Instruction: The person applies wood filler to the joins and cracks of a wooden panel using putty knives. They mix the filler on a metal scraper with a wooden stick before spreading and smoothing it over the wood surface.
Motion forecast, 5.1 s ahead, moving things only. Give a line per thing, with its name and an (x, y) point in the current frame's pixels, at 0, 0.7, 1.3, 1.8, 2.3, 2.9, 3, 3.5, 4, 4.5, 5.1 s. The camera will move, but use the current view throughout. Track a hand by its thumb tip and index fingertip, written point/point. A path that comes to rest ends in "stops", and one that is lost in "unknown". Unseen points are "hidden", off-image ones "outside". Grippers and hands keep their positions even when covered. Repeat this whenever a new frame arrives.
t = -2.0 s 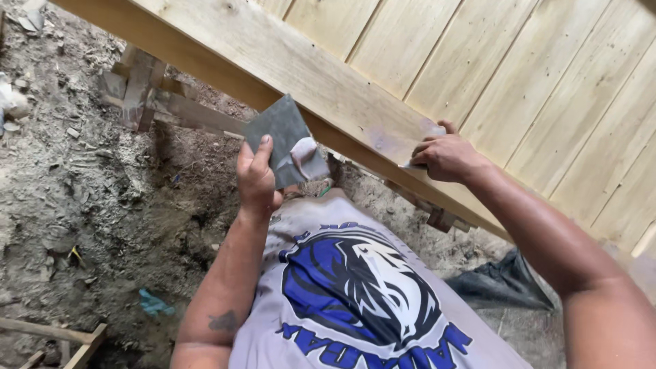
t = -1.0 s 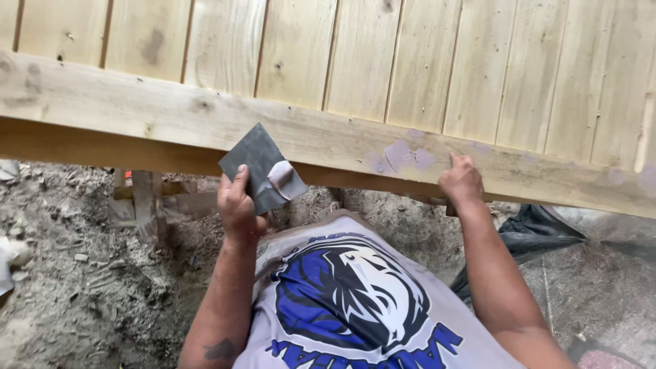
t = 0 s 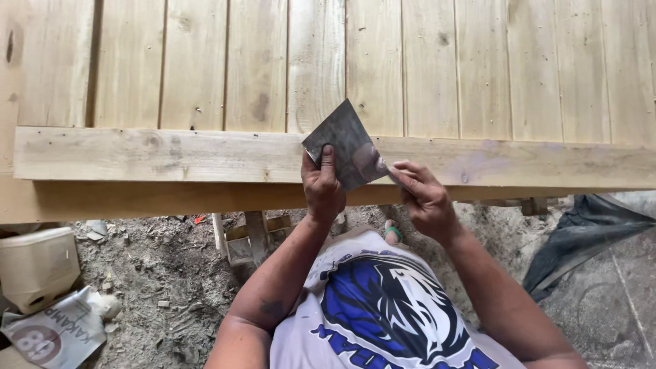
large square metal scraper: (346, 146) (326, 144) (308, 173) (317, 168) (265, 174) (236, 177) (226, 178) (196, 204) (183, 208) (185, 210) (210, 198)
small metal putty blade: (395, 176) (433, 162) (434, 148) (423, 156) (393, 146) (366, 147) (353, 150) (331, 148) (335, 147) (304, 159) (286, 170)
left hand: (328, 149)/(329, 139) (312, 149)/(311, 138) (293, 173)/(286, 159) (302, 168)/(296, 157) (246, 175)/(243, 162) (214, 179)/(213, 166) (204, 180)/(203, 168) (176, 207)/(180, 193) (160, 214)/(167, 203) (163, 216)/(170, 203) (204, 209)/(186, 195)
right hand: (405, 190)/(393, 169) (444, 171)/(429, 158) (449, 158)/(436, 149) (435, 158)/(419, 151) (393, 157)/(381, 142) (379, 155)/(365, 142) (364, 156)/(348, 145) (332, 159)/(320, 144) (341, 152)/(332, 146) (313, 165)/(304, 153) (291, 184)/(279, 165)

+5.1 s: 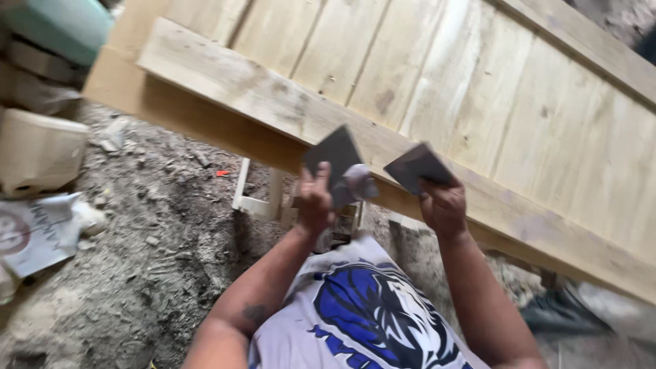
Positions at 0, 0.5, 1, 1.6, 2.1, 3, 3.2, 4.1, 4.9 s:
large square metal scraper: (340, 167) (418, 265) (390, 289) (285, 148) (201, 120) (255, 92) (268, 66) (258, 16) (223, 31)
small metal putty blade: (420, 170) (488, 260) (460, 325) (339, 217) (377, 124) (379, 129) (336, 102) (289, 94) (331, 115)
left hand: (329, 174)/(320, 155) (409, 244)/(416, 233) (377, 277)/(384, 265) (264, 154)/(272, 146) (180, 111)/(192, 107) (239, 70)/(251, 58) (248, 50)/(259, 41) (248, 2)/outside (210, 19)/(218, 15)
right hand: (418, 184)/(417, 164) (505, 250)/(478, 220) (451, 327)/(451, 315) (347, 219)/(336, 221) (384, 130)/(375, 126) (380, 128)/(378, 128) (341, 105)/(340, 98) (302, 98)/(290, 88) (328, 122)/(324, 110)

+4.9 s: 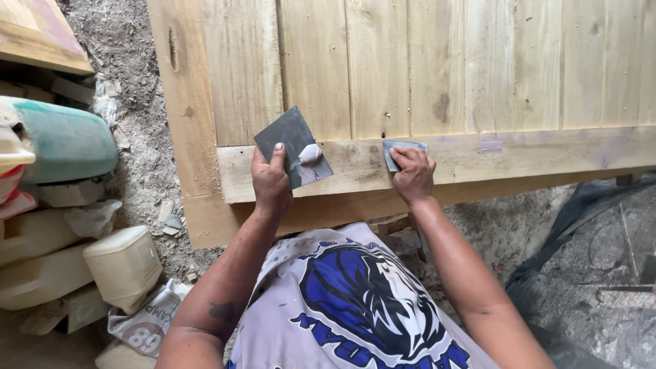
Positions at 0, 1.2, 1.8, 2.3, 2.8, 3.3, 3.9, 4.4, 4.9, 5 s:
large square metal scraper: (293, 148) (213, 155) (145, 180) (139, 178) (170, 174) (226, 180) (243, 205) (87, 90) (123, 54) (129, 53)
small metal putty blade: (403, 155) (347, 200) (260, 109) (233, 167) (232, 182) (282, 211) (259, 268) (273, 156) (267, 171) (269, 179)
left hand: (279, 145)/(279, 133) (182, 155)/(200, 141) (107, 191)/(125, 167) (107, 193)/(126, 171) (148, 183)/(158, 172) (201, 180)/(213, 166) (221, 197)/(235, 192) (59, 83)/(72, 68) (96, 43)/(118, 37) (100, 40)/(122, 36)
right hand: (404, 163)/(394, 152) (358, 199)/(344, 192) (264, 113)/(246, 92) (242, 182)/(223, 166) (243, 184)/(225, 174) (290, 225)/(274, 205) (265, 271)/(249, 259) (268, 164)/(262, 151) (263, 175)/(261, 166) (269, 186)/(264, 176)

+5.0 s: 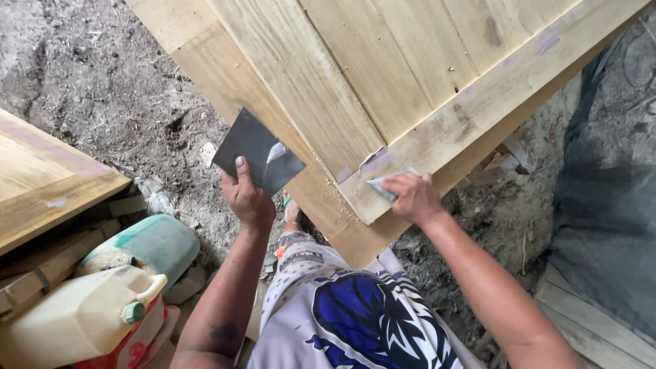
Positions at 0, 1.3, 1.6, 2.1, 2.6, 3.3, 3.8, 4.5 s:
large square metal scraper: (258, 154) (256, 202) (266, 214) (265, 101) (255, 42) (250, 48) (320, 75) (329, 41)
small metal putty blade: (390, 186) (372, 205) (395, 170) (327, 172) (325, 163) (326, 178) (326, 150) (399, 158)
left hand: (237, 158)/(242, 144) (234, 206)/(237, 190) (241, 218)/(240, 202) (234, 87)/(249, 81) (228, 21)/(245, 21) (228, 24)/(248, 28) (302, 56)/(315, 59) (306, 26)/(318, 20)
right hand: (394, 191)/(383, 185) (381, 215)/(368, 200) (391, 185)/(394, 176) (326, 186)/(333, 177) (318, 171)/(329, 169) (322, 190)/(331, 171) (319, 153)/(330, 129) (406, 171)/(393, 157)

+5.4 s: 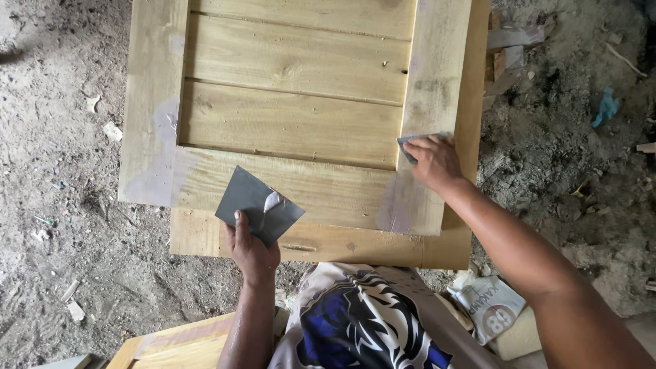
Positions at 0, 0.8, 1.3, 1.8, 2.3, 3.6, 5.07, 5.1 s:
large square metal scraper: (258, 207) (311, 175) (302, 270) (247, 221) (263, 221) (258, 227) (300, 235) (303, 238)
small metal putty blade: (418, 147) (372, 195) (385, 214) (323, 257) (308, 285) (334, 250) (383, 323) (377, 325)
left hand: (236, 215)/(239, 203) (291, 182)/(290, 167) (286, 243)/(301, 233) (229, 217)/(243, 205) (242, 220)/(258, 204) (249, 207)/(258, 188) (287, 218)/(310, 209) (291, 220)/(313, 212)
right hand: (418, 157)/(407, 147) (373, 208)/(370, 178) (405, 176)/(380, 151) (315, 266)/(316, 254) (324, 298)/(311, 275) (349, 236)/(358, 225) (391, 333)/(405, 329) (385, 331)/(400, 328)

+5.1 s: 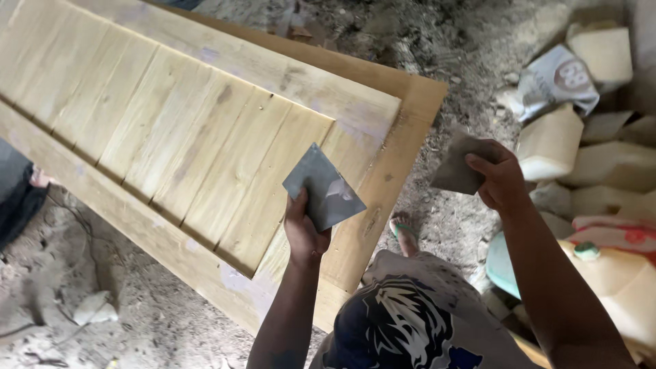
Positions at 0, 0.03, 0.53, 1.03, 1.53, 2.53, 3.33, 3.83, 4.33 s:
large square metal scraper: (323, 188) (327, 187) (330, 182) (312, 209) (300, 230) (297, 232) (305, 226) (315, 206) (290, 168)
small metal putty blade: (460, 164) (459, 169) (444, 163) (392, 149) (391, 169) (388, 184) (354, 203) (345, 211) (401, 177)
left hand: (301, 189)/(306, 172) (305, 187)/(310, 172) (312, 184)/(317, 168) (293, 207)/(297, 193) (281, 231)/(286, 218) (277, 235)/(282, 222) (292, 226)/(295, 213) (307, 204)/(310, 189) (271, 176)/(270, 165)
right hand: (470, 158)/(472, 145) (466, 163)/(469, 149) (444, 163)/(443, 153) (397, 152)/(392, 149) (385, 166)/(388, 166) (383, 178)/(380, 177) (356, 206)/(348, 201) (345, 211)/(341, 209) (408, 171)/(397, 164)

